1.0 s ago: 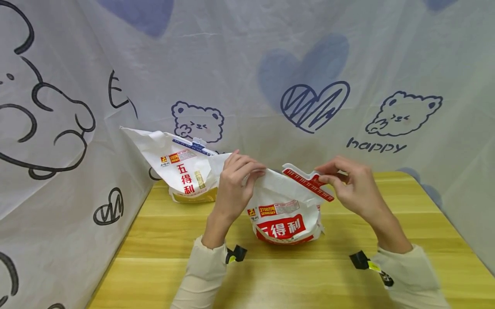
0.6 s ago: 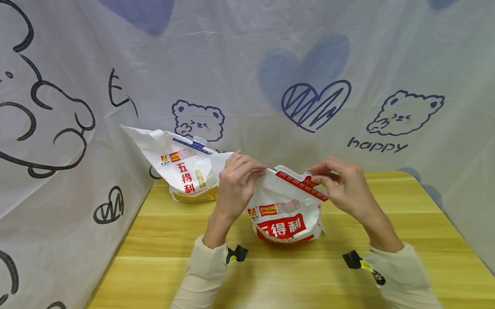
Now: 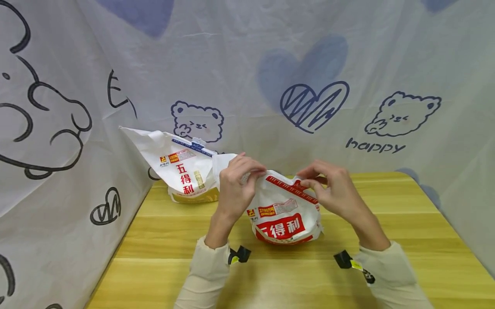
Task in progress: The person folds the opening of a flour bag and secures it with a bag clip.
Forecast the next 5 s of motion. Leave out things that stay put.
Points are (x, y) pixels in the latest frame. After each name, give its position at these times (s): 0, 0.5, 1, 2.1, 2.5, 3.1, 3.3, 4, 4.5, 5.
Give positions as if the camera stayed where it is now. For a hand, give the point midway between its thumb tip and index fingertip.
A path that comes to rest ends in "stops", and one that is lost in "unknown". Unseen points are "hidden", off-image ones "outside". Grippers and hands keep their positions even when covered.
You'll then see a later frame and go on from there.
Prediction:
white flour bag with red label: (279, 209) (280, 208) (280, 208) (277, 206) (277, 206) (276, 206) (276, 206) (274, 197) (271, 190) (269, 184)
red and white bag clip: (294, 187) (294, 186) (294, 185) (293, 185) (293, 185) (293, 188) (293, 188) (289, 180) (284, 174) (283, 168)
left hand: (261, 169) (263, 169) (262, 171) (266, 206) (274, 225) (274, 227) (273, 226) (270, 217) (269, 209) (267, 203)
right hand: (297, 180) (296, 181) (295, 179) (304, 207) (302, 223) (298, 230) (299, 227) (296, 216) (292, 209) (290, 203)

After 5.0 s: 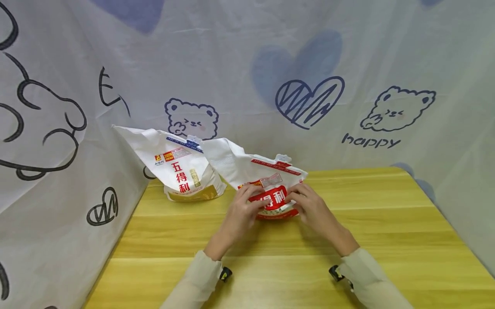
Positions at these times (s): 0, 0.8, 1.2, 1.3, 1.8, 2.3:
white flour bag with red label: (265, 182) (261, 172) (260, 167) (259, 166) (259, 162) hidden
red and white bag clip: (278, 166) (273, 154) (271, 151) (271, 150) (269, 146) hidden
left hand: (263, 201) (260, 189) (259, 184) (259, 183) (258, 178) unknown
right hand: (286, 200) (281, 189) (280, 184) (280, 182) (279, 177) unknown

